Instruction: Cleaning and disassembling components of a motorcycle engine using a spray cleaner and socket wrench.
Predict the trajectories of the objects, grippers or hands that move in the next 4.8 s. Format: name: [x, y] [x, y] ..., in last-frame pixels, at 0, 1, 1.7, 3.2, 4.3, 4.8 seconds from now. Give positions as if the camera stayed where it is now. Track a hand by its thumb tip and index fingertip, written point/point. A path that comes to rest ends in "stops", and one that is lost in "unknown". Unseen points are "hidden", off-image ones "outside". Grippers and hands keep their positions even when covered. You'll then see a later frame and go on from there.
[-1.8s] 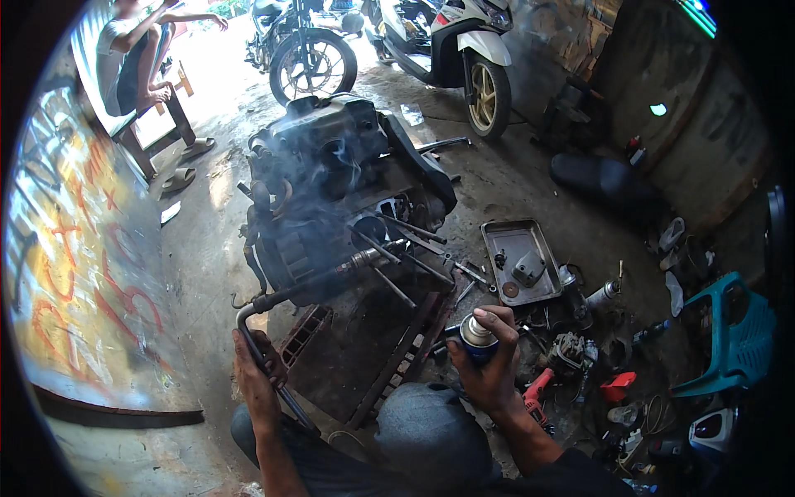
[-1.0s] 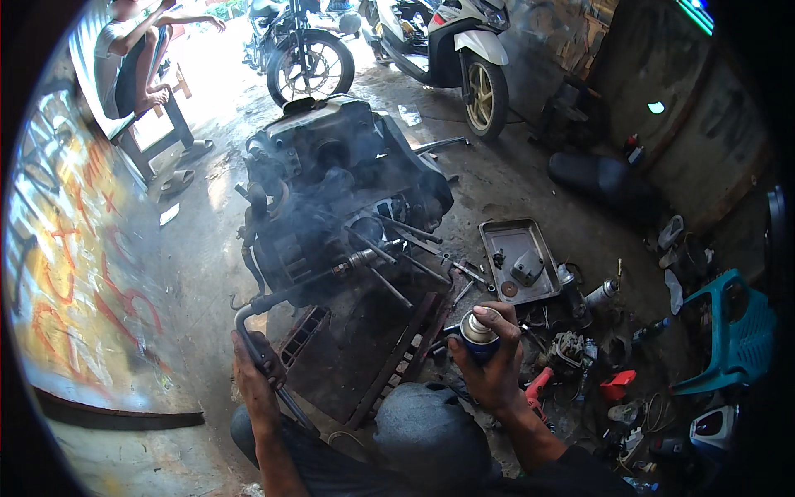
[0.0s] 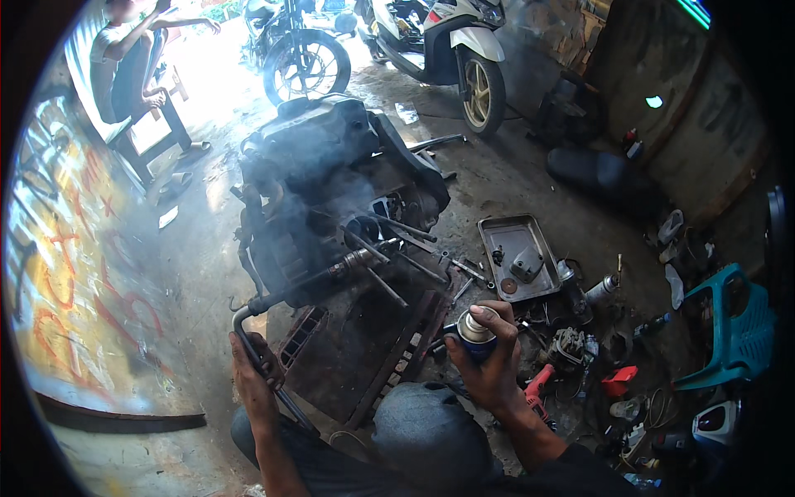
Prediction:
blue aerosol spray can: [476, 337] [478, 337] [509, 302] [464, 302] stops
L-shaped socket wrench: [260, 304] [260, 304] [251, 297] [238, 296] [261, 302] [265, 302]
dark gray rag: hidden hidden [480, 385] [480, 385] [439, 281] [422, 263]
left hand: [228, 337]/[259, 343] [229, 342]/[262, 338] [217, 335]/[239, 330] [225, 343]/[242, 339] [232, 345]/[264, 353] [237, 345]/[266, 352]
right hand: [445, 342]/[478, 310] [447, 342]/[480, 312] [504, 289]/[532, 277] [516, 365]/[520, 363] [449, 286]/[456, 266] [409, 278]/[432, 240]

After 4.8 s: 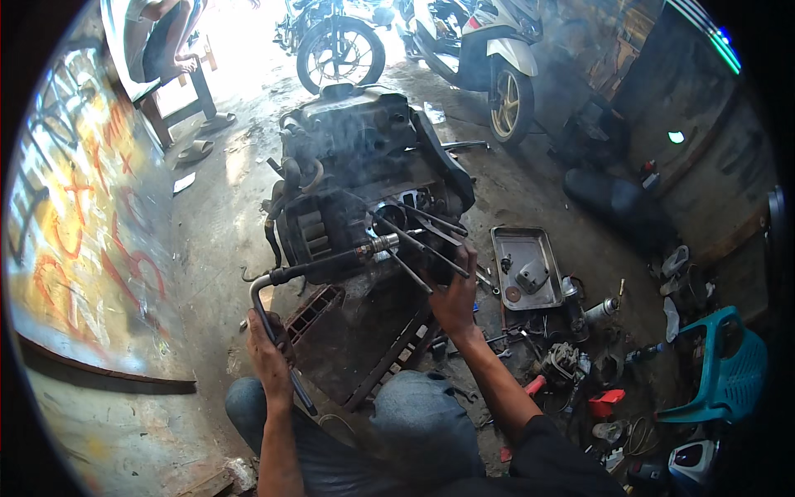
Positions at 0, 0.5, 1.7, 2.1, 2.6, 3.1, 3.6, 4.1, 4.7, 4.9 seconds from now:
left hand: [247, 314]/[274, 325] [247, 314]/[275, 326] [253, 313]/[282, 324] [276, 337]/[301, 347] [288, 348]/[295, 345] [290, 348]/[283, 336] [292, 349]/[295, 349] [283, 354]/[293, 353] [271, 276]/[282, 279] [267, 276]/[280, 280]
right hand: [424, 271]/[451, 237] [429, 280]/[449, 258] [418, 268]/[423, 240] [422, 270]/[425, 242] [421, 275]/[426, 252] [420, 275]/[438, 246] [424, 271]/[430, 258] [416, 275]/[428, 246] [419, 281]/[439, 249] [417, 278]/[440, 249]

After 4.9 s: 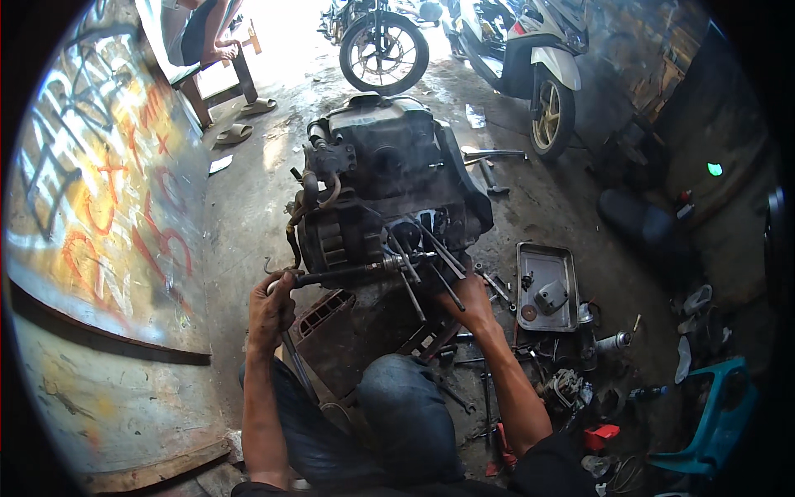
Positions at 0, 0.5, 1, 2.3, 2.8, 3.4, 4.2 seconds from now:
L-shaped socket wrench: [307, 278] [309, 278] [307, 279] [302, 284] [297, 286] [297, 299] [291, 298]
dark gray rag: [443, 277] [443, 275] [448, 272] [451, 282] [456, 287] [456, 281] [443, 281]
left hand: [287, 274]/[299, 277] [290, 275]/[299, 280] [290, 276]/[295, 287] [278, 271]/[279, 288] [277, 270]/[276, 287] [282, 285]/[281, 306] [278, 284]/[274, 315]
right hand: [433, 289]/[461, 262] [439, 282]/[460, 262] [435, 281]/[461, 259] [441, 289]/[451, 267] [442, 303]/[466, 272] [438, 296]/[466, 274] [426, 294]/[455, 275]

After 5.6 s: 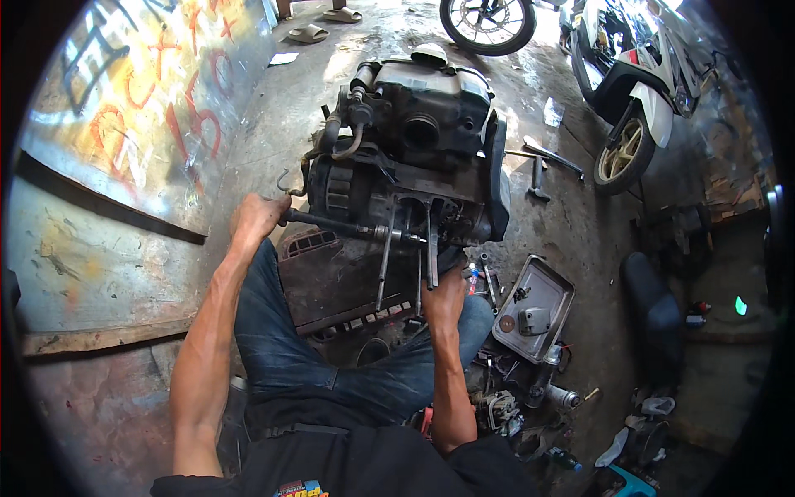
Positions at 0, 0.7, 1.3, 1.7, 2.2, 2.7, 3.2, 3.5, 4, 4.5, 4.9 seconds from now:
L-shaped socket wrench: [298, 216] [297, 217] [300, 219] [300, 220] [298, 224] [289, 229] [282, 232] [288, 227] stops
dark gray rag: [446, 260] [448, 259] [451, 262] [452, 263] [451, 268] [453, 274] [450, 277] [450, 274] [449, 267] stops
right hand: [421, 262]/[454, 262] [421, 262]/[457, 262] [426, 266]/[457, 264] [426, 270]/[458, 264] [429, 274]/[461, 267] [425, 277]/[463, 270] [422, 280]/[459, 273] [422, 275]/[455, 270] stops

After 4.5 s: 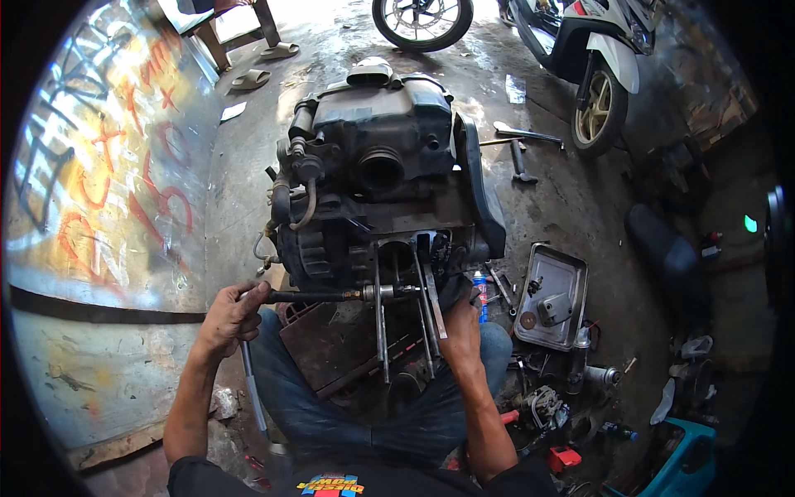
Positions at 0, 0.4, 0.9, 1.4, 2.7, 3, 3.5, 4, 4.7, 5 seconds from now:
L-shaped socket wrench: [281, 297] [275, 299] [273, 296] [280, 296] [284, 282] [282, 279] [288, 278] stops
dark gray rag: [457, 290] [457, 290] [456, 291] [458, 292] [441, 287] [440, 283] [445, 283] [447, 280] [451, 280] hidden
left hand: [262, 283]/[265, 300] [257, 289]/[252, 309] [255, 279]/[242, 300] [273, 275]/[257, 309] [268, 272]/[261, 297] [267, 269]/[261, 293] [269, 264]/[259, 286] [272, 264]/[258, 284] stops

